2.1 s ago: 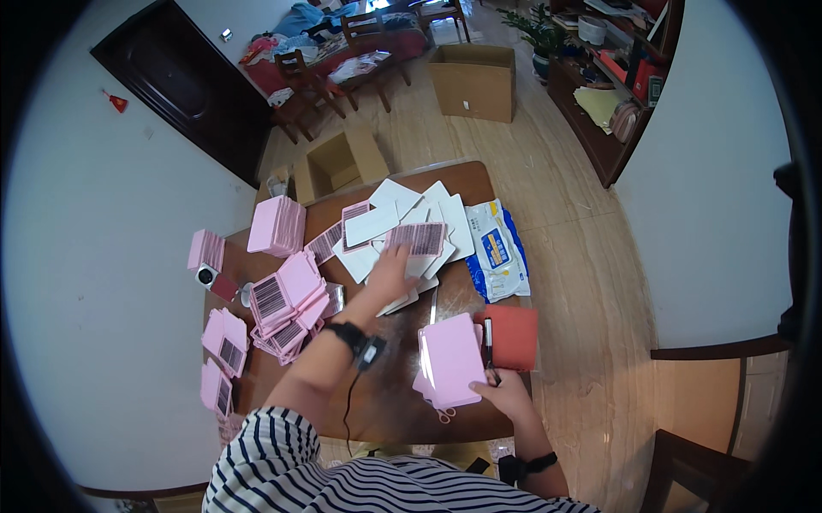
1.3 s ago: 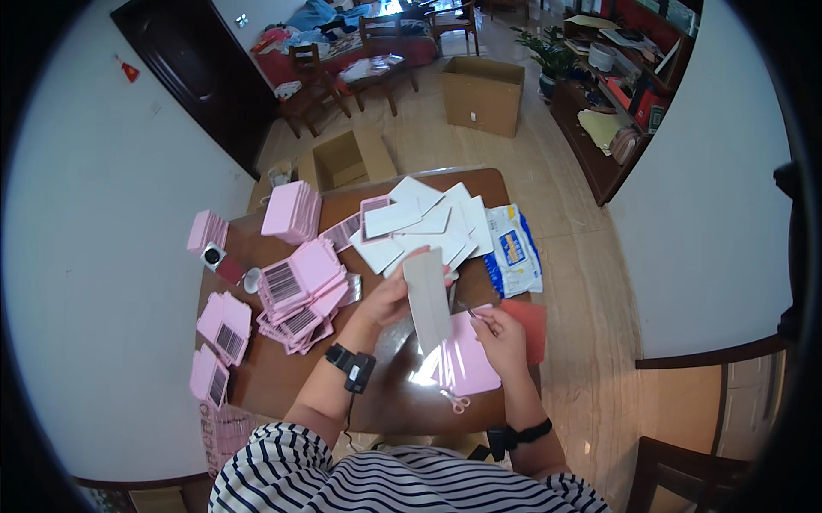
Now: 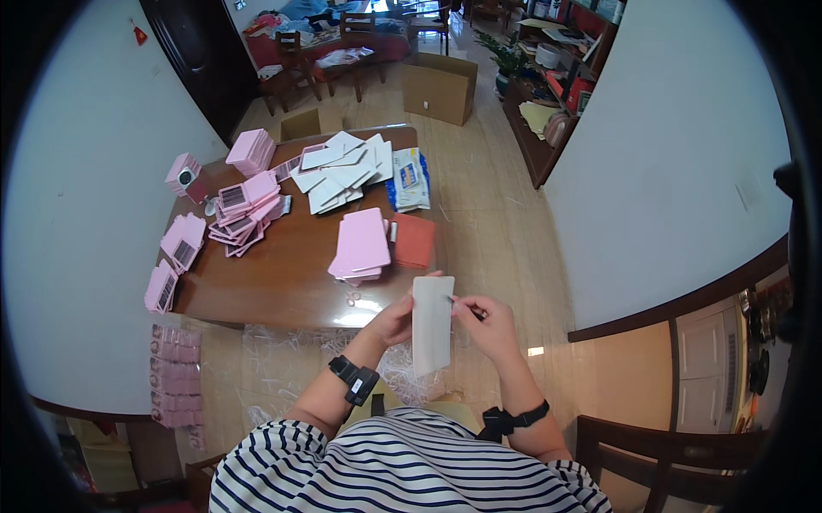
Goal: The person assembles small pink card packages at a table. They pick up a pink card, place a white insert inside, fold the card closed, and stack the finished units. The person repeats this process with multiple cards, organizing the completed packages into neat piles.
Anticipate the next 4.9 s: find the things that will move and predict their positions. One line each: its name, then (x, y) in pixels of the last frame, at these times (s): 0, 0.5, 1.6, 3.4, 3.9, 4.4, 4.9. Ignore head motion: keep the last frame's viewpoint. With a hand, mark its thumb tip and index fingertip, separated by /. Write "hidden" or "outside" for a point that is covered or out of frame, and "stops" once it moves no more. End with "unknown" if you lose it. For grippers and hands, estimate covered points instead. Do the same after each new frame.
white-backed eyelash card: (432, 323) (498, 289) (477, 159) (292, 256) stops
white-backed eyelash card: (321, 158) (321, 158) (321, 158) (355, 156) (371, 150) (377, 154) (384, 158)
black tweezers: (466, 305) (503, 291) (486, 148) (363, 135) (348, 142) (364, 141) (377, 140)
left hand: (409, 294)/(439, 274) (472, 260)/(493, 248) (441, 160)/(440, 147) (334, 173)/(323, 166) (344, 156)/(332, 154) unknown
right hand: (456, 313)/(458, 310) (498, 297)/(499, 296) (484, 152)/(484, 153) (370, 138)/(373, 138) (351, 141)/(352, 143) (368, 140)/(370, 141) (380, 139)/(383, 139)

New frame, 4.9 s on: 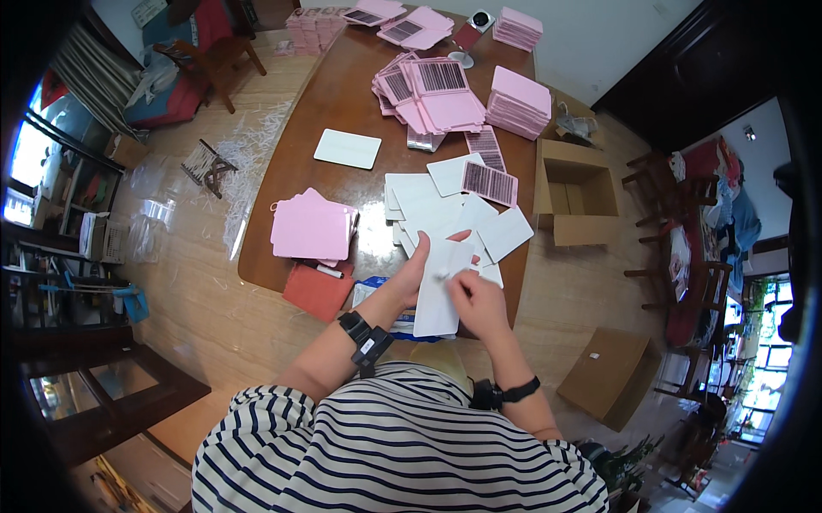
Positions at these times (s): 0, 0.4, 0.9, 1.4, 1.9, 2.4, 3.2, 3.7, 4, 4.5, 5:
white-backed eyelash card: (441, 287) (446, 275) (537, 321) (566, 304) (582, 266) (552, 233) (513, 196) (413, 220) (324, 228) (326, 221) (326, 221)
black tweezers: (456, 282) (530, 352) (542, 304) (597, 308) (585, 236) (554, 201) (541, 186) (522, 185) (511, 184) (496, 183) (527, 183)
left hand: (416, 226)/(467, 230) (415, 214)/(467, 219) (514, 267)/(547, 267) (524, 265)/(555, 245) (537, 232)/(562, 214) (491, 217)/(517, 188) (454, 228)/(445, 190) (360, 257)/(360, 215) (309, 267)/(307, 264) (473, 199)/(458, 201) (481, 172)/(454, 193)
right hand: (453, 288)/(458, 293) (527, 348)/(534, 349) (539, 304)/(539, 309) (592, 312)/(593, 314) (583, 234)/(584, 238) (551, 200)/(553, 203) (543, 189)/(545, 187) (544, 186)/(549, 185) (548, 191)/(554, 189) (500, 192)/(503, 185) (530, 185)/(528, 182)

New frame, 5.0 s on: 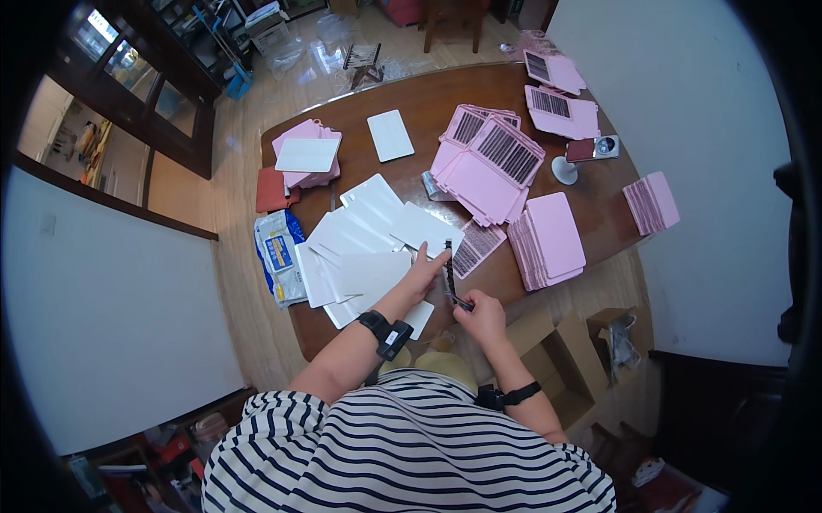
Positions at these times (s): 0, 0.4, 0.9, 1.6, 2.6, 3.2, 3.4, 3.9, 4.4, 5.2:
white-backed eyelash card: (450, 272) (437, 266) (415, 297) (392, 313) (377, 316) (352, 299) (380, 312) (385, 306) (380, 169) (437, 118)
black tweezers: (461, 303) (458, 295) (430, 276) (442, 256) (433, 258) (425, 278) (422, 285) (412, 303) (476, 357) (495, 360)
left hand: (446, 254)/(423, 248) (432, 253)/(426, 229) (373, 254)/(409, 229) (342, 267)/(391, 235) (332, 267)/(385, 235) (317, 257)/(353, 235) (353, 268)/(386, 248) (355, 266)/(385, 246) (350, 159)/(378, 149) (412, 124)/(417, 124)
right hand: (459, 306)/(465, 304) (453, 295)/(457, 293) (423, 282)/(431, 285) (436, 257)/(445, 263) (425, 255)/(438, 263) (456, 352)/(469, 344) (418, 292)/(425, 298) (404, 308)/(411, 314) (466, 356)/(474, 361) (487, 358)/(494, 366)

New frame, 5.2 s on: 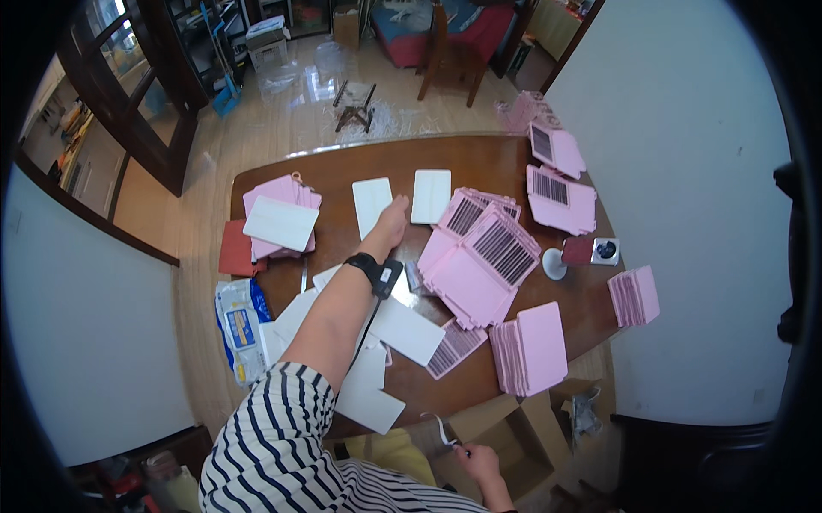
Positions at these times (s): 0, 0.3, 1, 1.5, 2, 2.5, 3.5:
white-backed eyelash card: (407, 331) (407, 331) (428, 372) (404, 368) (401, 408) (395, 417) (382, 414)
black tweezers: (462, 449) (457, 439) (467, 378) (439, 406) (419, 418) (431, 407) (431, 391)
left hand: (402, 197)/(406, 195) (394, 305)/(397, 265) (397, 386)/(440, 338) (356, 378)/(395, 314) (369, 381)/(417, 358) (363, 390)/(415, 370) (335, 382)/(396, 361)
right hand: (455, 448)/(461, 453) (450, 440)/(462, 443) (452, 382)/(451, 385) (438, 392)/(432, 403) (418, 424)/(421, 422) (427, 415)/(431, 415) (427, 392)/(431, 396)

